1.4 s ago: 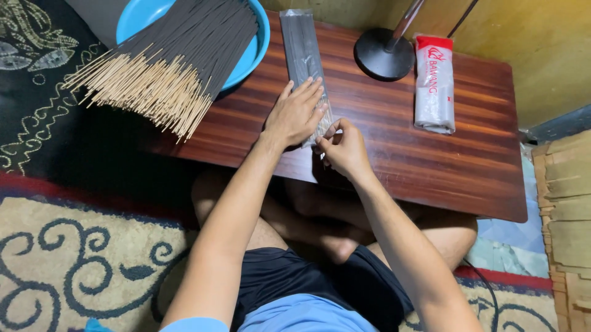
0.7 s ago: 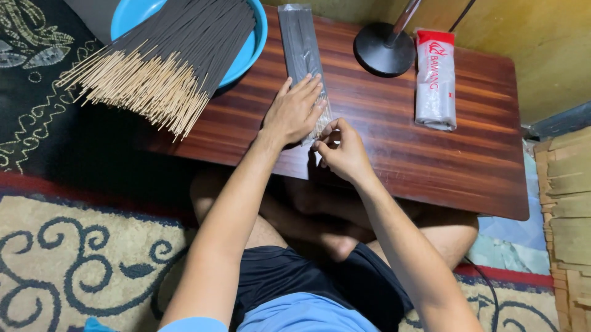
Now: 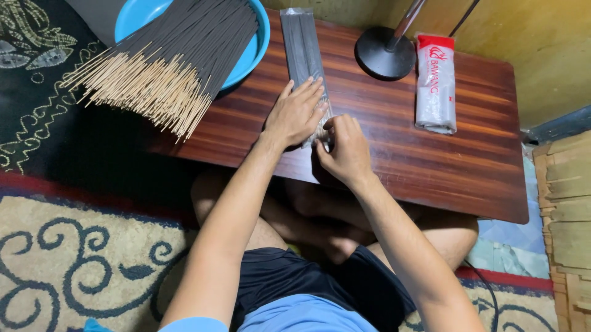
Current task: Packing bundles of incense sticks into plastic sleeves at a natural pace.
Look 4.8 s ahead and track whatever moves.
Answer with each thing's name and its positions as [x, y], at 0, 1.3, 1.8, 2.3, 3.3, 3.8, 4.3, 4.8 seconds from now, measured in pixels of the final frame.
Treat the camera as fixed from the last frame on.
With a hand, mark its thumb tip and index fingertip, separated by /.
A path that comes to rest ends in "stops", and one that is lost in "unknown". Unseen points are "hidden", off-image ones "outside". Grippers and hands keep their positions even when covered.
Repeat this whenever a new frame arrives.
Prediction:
right hand: [318, 143]/[326, 129] [324, 143]/[328, 125] [324, 141]/[328, 126] [321, 142]/[327, 127] [310, 142]/[330, 117] [326, 145]/[331, 124] [334, 143]/[330, 124] [327, 142]/[331, 136]

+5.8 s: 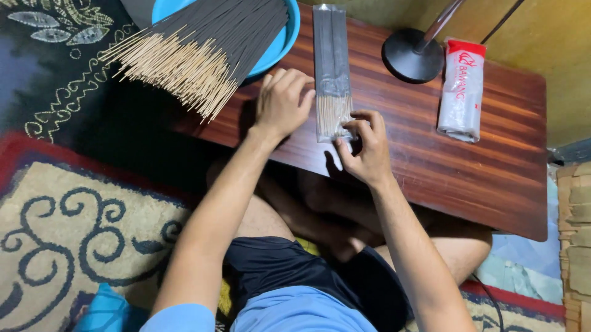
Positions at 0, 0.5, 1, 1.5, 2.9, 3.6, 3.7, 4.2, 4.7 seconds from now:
single black incense stick: hidden hidden hidden hidden [348, 117] [371, 128] [372, 132] [374, 146] [377, 198]
left hand: [313, 92]/[313, 80] [230, 61]/[227, 56] [223, 64]/[217, 49] [269, 69]/[268, 70] [297, 87]/[306, 76] [327, 98]/[338, 94] [340, 109]/[346, 99] [335, 129]/[337, 112] [340, 120]/[335, 118]
right hand: [337, 138]/[346, 128] [340, 139]/[347, 126] [340, 139]/[347, 127] [340, 136]/[347, 126] [352, 124]/[349, 117] [348, 121]/[347, 111] [352, 121]/[347, 112] [367, 123]/[371, 117] [358, 173]/[358, 173]

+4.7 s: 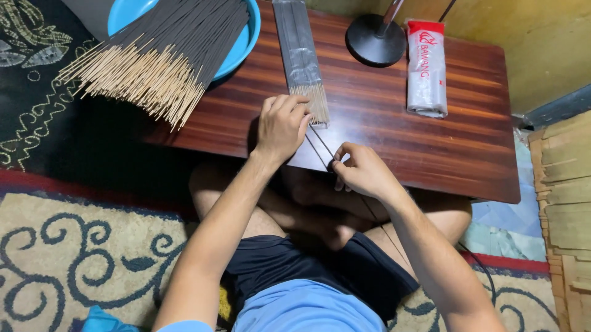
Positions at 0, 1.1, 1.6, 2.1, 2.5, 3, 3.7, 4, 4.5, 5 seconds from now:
single black incense stick: [356, 188] [323, 155] [321, 140] [318, 130] [314, 116] [312, 106] hidden hidden hidden hidden
left hand: [312, 116]/[307, 115] [321, 129]/[313, 128] [312, 100]/[305, 98] [321, 101]/[318, 82] stops
right hand: [335, 166]/[336, 166] [318, 148]/[319, 143] [322, 145]/[323, 138] [317, 133]/[326, 130] [316, 138]/[324, 132] [320, 148]/[327, 142] [315, 130]/[320, 127] [314, 130]/[320, 121] [321, 130]/[327, 112] [316, 130]/[328, 105]

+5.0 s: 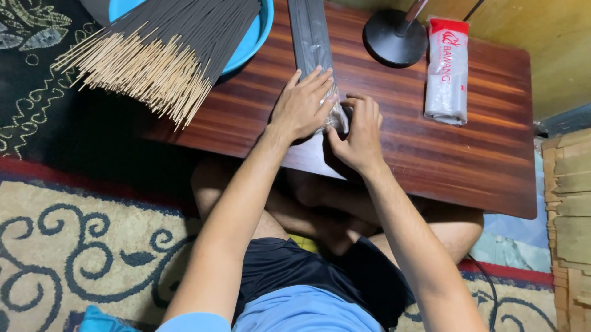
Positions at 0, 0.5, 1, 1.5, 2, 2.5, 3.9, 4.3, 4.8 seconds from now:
left hand: [335, 99]/[331, 81] [335, 99]/[331, 81] [334, 98]/[331, 82] [334, 99]/[331, 83] [334, 98]/[331, 82] [333, 98]/[331, 82] [333, 96]/[331, 81] [333, 97]/[331, 81] [324, 89]/[326, 77]
right hand: [327, 131]/[342, 106] [326, 132]/[343, 104] [333, 132]/[344, 105] [335, 129]/[340, 124] [335, 127]/[337, 123] [334, 127]/[332, 123] [334, 130]/[338, 117] [326, 129]/[334, 114] [328, 136]/[335, 119]

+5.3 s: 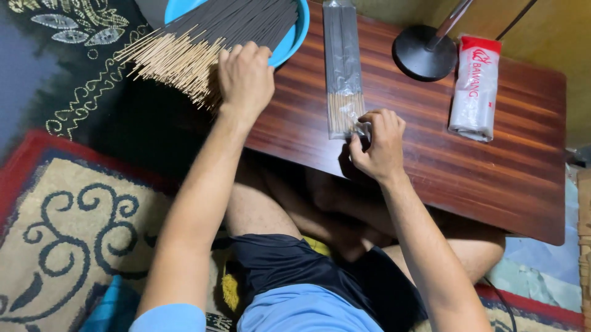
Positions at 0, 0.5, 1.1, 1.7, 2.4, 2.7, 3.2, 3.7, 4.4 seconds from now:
left hand: [268, 64]/[264, 56] [236, 60]/[232, 58] [239, 60]/[234, 47] [238, 58]/[233, 43] [237, 59]/[234, 49] [239, 60]/[235, 49] [240, 66]/[237, 52] [246, 59]/[241, 41] [335, 85]/[340, 77]

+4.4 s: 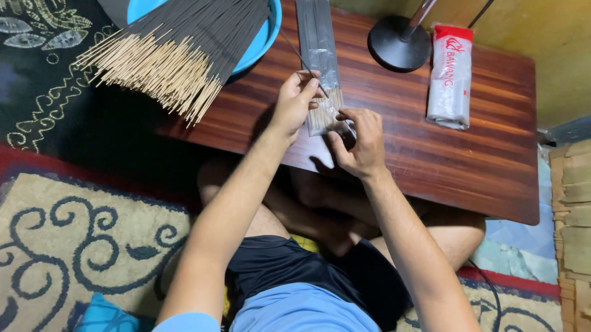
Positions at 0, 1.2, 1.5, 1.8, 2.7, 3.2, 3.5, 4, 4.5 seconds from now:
single black incense stick: [315, 79] [321, 111] [338, 117] [366, 128] [370, 162] [359, 196] [347, 192] [339, 183] [335, 155]
left hand: [314, 81]/[319, 73] [291, 82]/[299, 73] [284, 81]/[296, 73] [325, 99]/[330, 94] [324, 123]/[319, 121] [323, 120]/[319, 119] [330, 127]/[320, 123] [332, 125]/[323, 122] [329, 122]/[320, 121]
right hand: [330, 129]/[339, 111] [333, 119]/[335, 108] [337, 119]/[335, 112] [336, 118]/[333, 110] [359, 134]/[358, 129] [339, 155]/[339, 158] [336, 147]/[334, 147] [334, 161]/[335, 157] [333, 149]/[334, 144]

